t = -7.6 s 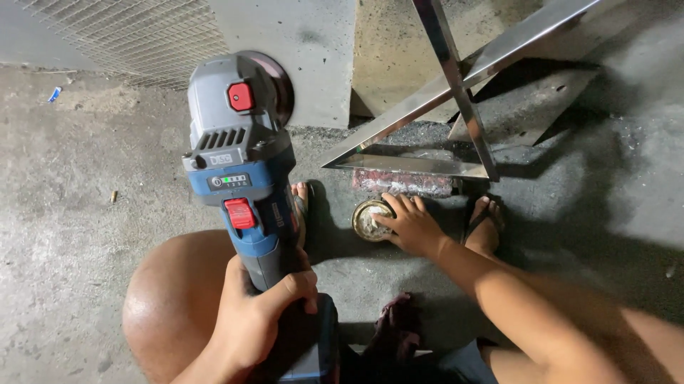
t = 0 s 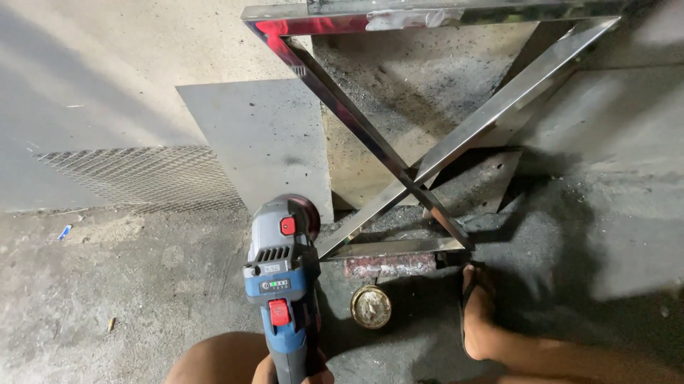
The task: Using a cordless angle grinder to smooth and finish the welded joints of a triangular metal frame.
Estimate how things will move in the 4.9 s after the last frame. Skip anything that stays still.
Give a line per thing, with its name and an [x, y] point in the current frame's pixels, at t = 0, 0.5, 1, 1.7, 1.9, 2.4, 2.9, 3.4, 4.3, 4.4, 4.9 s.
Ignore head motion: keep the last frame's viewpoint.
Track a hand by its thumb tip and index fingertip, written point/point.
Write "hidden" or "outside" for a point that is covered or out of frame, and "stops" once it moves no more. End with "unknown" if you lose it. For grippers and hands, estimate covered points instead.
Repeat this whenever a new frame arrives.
blue and gray cordless angle grinder: hidden [292, 313] [311, 296] [416, 198] [479, 140] [478, 131] [450, 140] [436, 142] [443, 143] [441, 142] [436, 146]

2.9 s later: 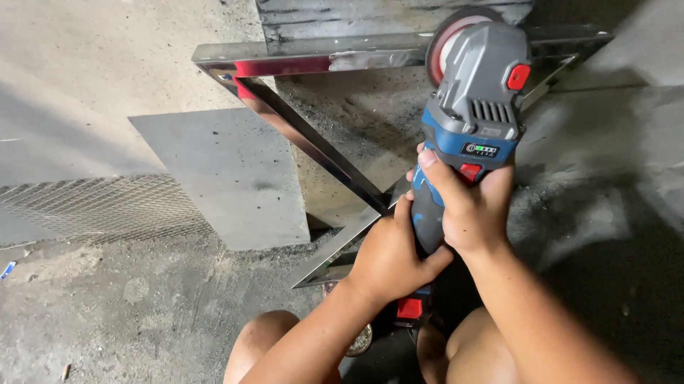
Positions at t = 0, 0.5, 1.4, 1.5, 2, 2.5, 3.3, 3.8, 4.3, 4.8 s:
blue and gray cordless angle grinder: [463, 172] [449, 174] [456, 174] [454, 174] [448, 177] [444, 178] [447, 181] [430, 189] [447, 185] [424, 190]
right hand: [416, 157]/[445, 130] [402, 155]/[436, 125] [402, 154]/[442, 132] [402, 155]/[433, 132] [413, 160]/[438, 136] [409, 163]/[444, 127] [410, 165]/[445, 134] [397, 175]/[435, 129] [414, 173]/[448, 140] [388, 179]/[425, 132]

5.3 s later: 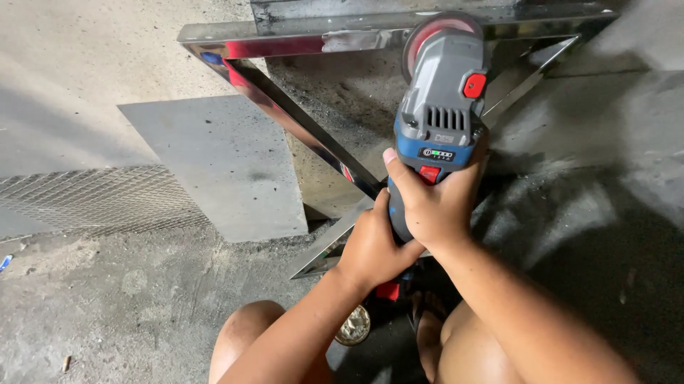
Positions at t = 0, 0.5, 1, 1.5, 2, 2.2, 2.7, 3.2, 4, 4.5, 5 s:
blue and gray cordless angle grinder: [429, 174] [403, 166] [399, 169] [394, 173] [384, 174] [393, 175] [393, 175] [433, 168] [398, 178] [387, 179] [389, 176]
left hand: [426, 234]/[392, 196] [418, 230]/[391, 189] [408, 230]/[383, 191] [406, 233]/[383, 196] [408, 229]/[383, 194] [407, 231]/[385, 196] [407, 228]/[383, 193] [420, 225]/[386, 188] [411, 228]/[387, 202] [406, 229]/[383, 207] [410, 228]/[381, 201]
right hand: [391, 158]/[443, 124] [366, 154]/[408, 105] [362, 153]/[404, 107] [358, 159]/[398, 109] [347, 165]/[384, 105] [357, 162]/[398, 109] [356, 162]/[392, 111] [396, 149]/[444, 119] [359, 164]/[408, 113] [348, 167]/[392, 110] [348, 166]/[388, 106]

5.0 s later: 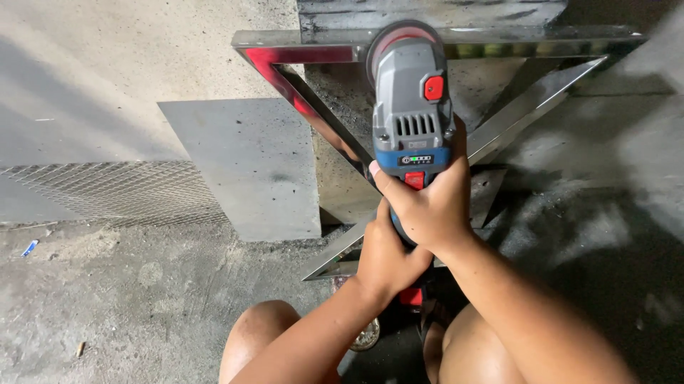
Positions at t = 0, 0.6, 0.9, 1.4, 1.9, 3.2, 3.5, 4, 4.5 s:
blue and gray cordless angle grinder: [414, 181] [420, 175] [410, 178] [419, 176] [439, 186] [464, 185] [463, 185] [457, 191] [455, 193]
left hand: [431, 233]/[402, 205] [427, 234]/[400, 199] [428, 231]/[401, 198] [433, 230]/[408, 200] [444, 239]/[415, 210] [456, 242]/[421, 204] [456, 242]/[424, 211] [460, 245]/[428, 217] [462, 246]/[428, 216]
right hand: [376, 169]/[420, 114] [385, 162]/[425, 117] [378, 166]/[414, 115] [385, 163]/[422, 115] [403, 172]/[446, 130] [428, 166]/[462, 141] [427, 164]/[460, 138] [424, 173]/[462, 141] [426, 175]/[465, 144]

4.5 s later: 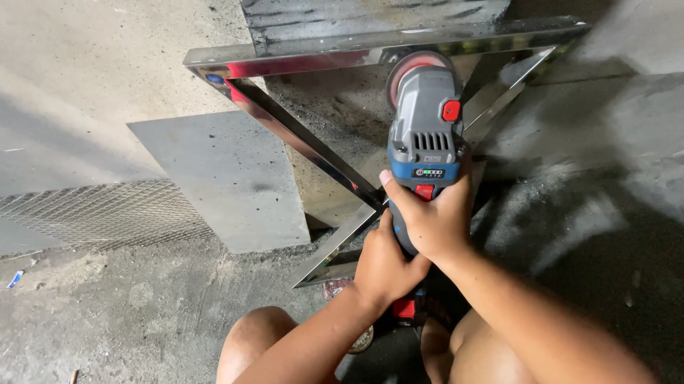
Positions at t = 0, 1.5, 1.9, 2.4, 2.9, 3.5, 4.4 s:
blue and gray cordless angle grinder: [423, 192] [428, 201] [414, 197] [414, 194] [417, 191] [422, 187] [404, 191]
left hand: [436, 244]/[403, 217] [435, 253]/[406, 220] [436, 244]/[404, 216] [434, 240]/[404, 215] [433, 250]/[405, 219] [426, 249]/[397, 217] [421, 248]/[396, 220]
right hand: [391, 177]/[426, 143] [397, 187]/[432, 154] [378, 186]/[418, 142] [379, 183]/[424, 138] [384, 181]/[419, 140] [388, 174]/[422, 134] [371, 182]/[404, 140]

